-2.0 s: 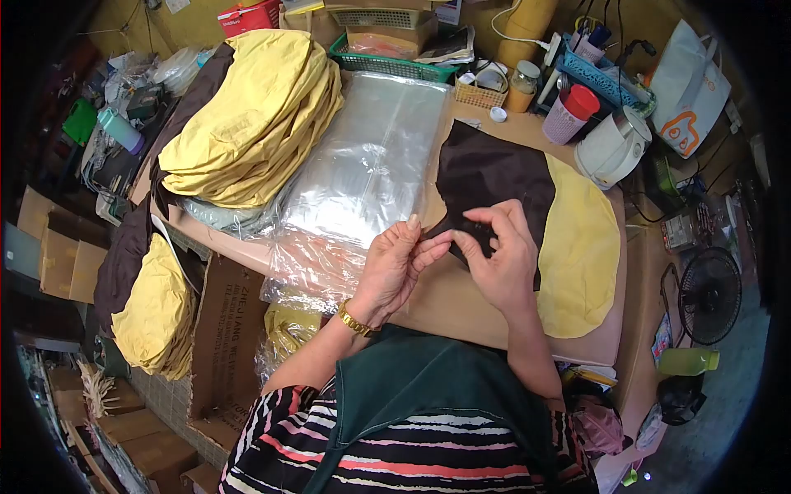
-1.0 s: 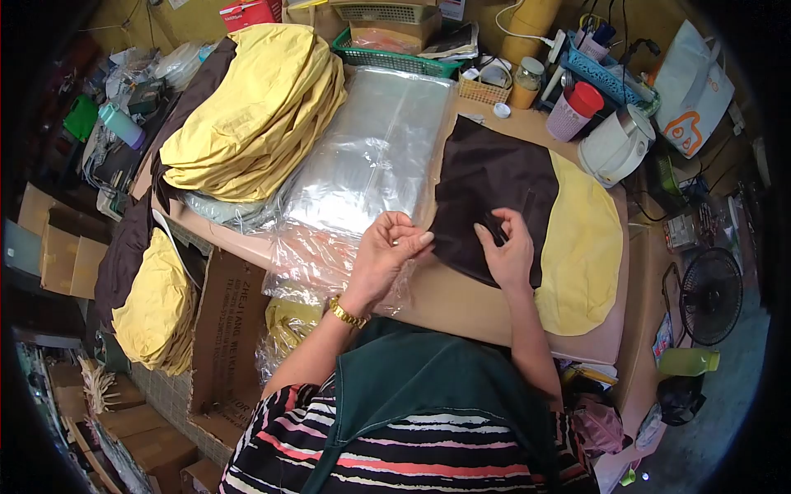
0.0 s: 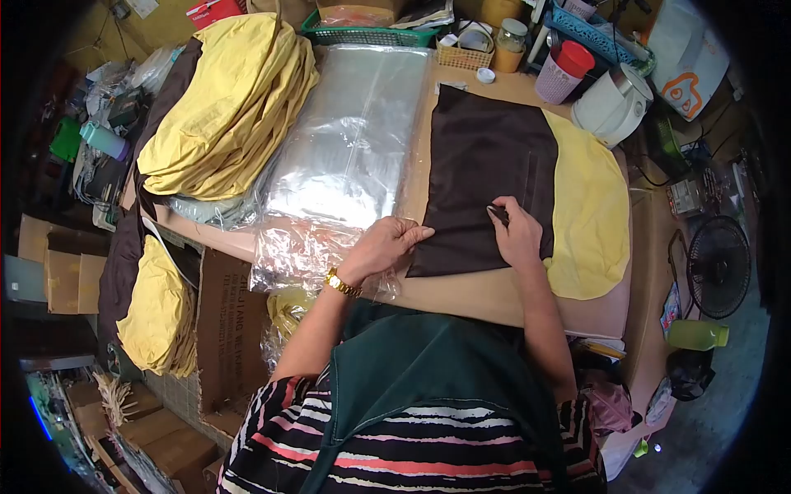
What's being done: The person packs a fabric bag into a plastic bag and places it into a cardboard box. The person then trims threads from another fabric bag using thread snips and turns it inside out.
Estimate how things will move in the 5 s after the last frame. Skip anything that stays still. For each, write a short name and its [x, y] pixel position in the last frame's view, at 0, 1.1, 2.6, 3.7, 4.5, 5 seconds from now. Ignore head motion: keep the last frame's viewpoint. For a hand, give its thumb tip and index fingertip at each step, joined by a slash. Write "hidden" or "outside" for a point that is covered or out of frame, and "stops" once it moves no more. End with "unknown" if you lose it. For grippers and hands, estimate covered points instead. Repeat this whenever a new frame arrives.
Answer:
yellow and dark brown fabric bag: [522, 191] [519, 189] [512, 184] [502, 214] [504, 219] [356, 36]
black thread snips: [498, 214] [462, 242] [422, 240] hidden hidden hidden
left hand: [433, 231]/[408, 250] [428, 249]/[412, 242] [400, 235]/[403, 243] [413, 172]/[428, 178] [432, 231]/[434, 200] [209, 408]/[180, 337]
right hand: [495, 211]/[500, 205] [452, 248]/[465, 238] [434, 251]/[441, 236] [437, 264]/[439, 270] [532, 99]/[531, 99] [650, 1]/outside

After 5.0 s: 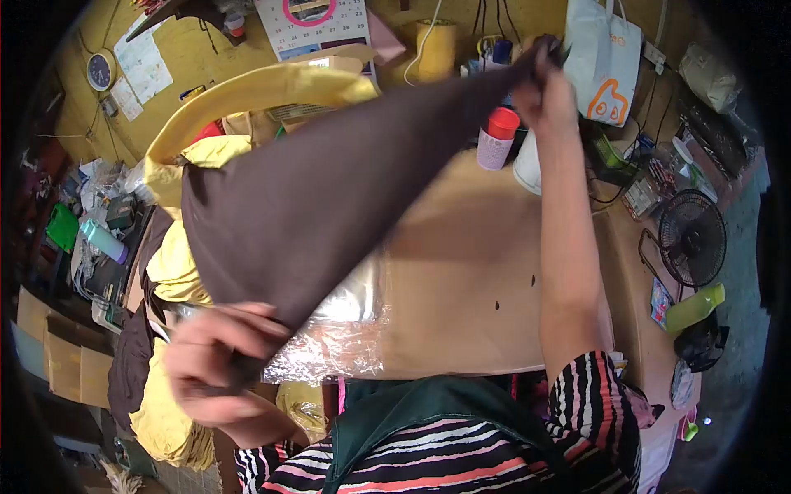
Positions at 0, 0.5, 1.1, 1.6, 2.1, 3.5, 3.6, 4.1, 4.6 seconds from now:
yellow and dark brown fabric bag: [315, 179] [369, 269] [364, 266] [355, 273] [371, 280] [458, 252] [463, 254] [361, 247] [437, 219]
black thread snips: [559, 54] [493, 207] [488, 207] [488, 207] [488, 207] [488, 207] [488, 207] [488, 207] hidden
left hand: [254, 426]/[230, 388] [406, 370]/[397, 359] [373, 288]/[376, 268] [375, 267]/[375, 249] [399, 302]/[382, 287] [395, 241]/[392, 217] [391, 242]/[387, 224] [447, 302]/[454, 291] [389, 247]/[387, 243]
right hand: [532, 52]/[518, 51] [463, 221]/[475, 209] [440, 312]/[437, 292] [471, 287]/[468, 255] [447, 310]/[454, 292] [418, 311]/[403, 276] [415, 319]/[396, 292] [410, 274]/[405, 252] [457, 208]/[465, 186]

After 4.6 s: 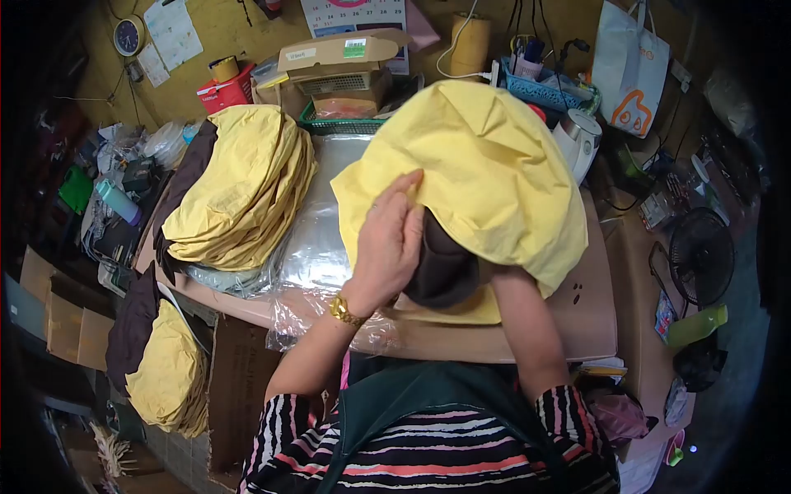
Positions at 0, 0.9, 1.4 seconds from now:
yellow and dark brown fabric bag: [463, 198] [494, 203] [476, 163]
left hand: [417, 217]/[415, 212] [479, 312]/[487, 303] [439, 214]/[435, 170]
right hand: [481, 191]/[491, 172] [474, 207]/[476, 182] [482, 177]/[483, 148]

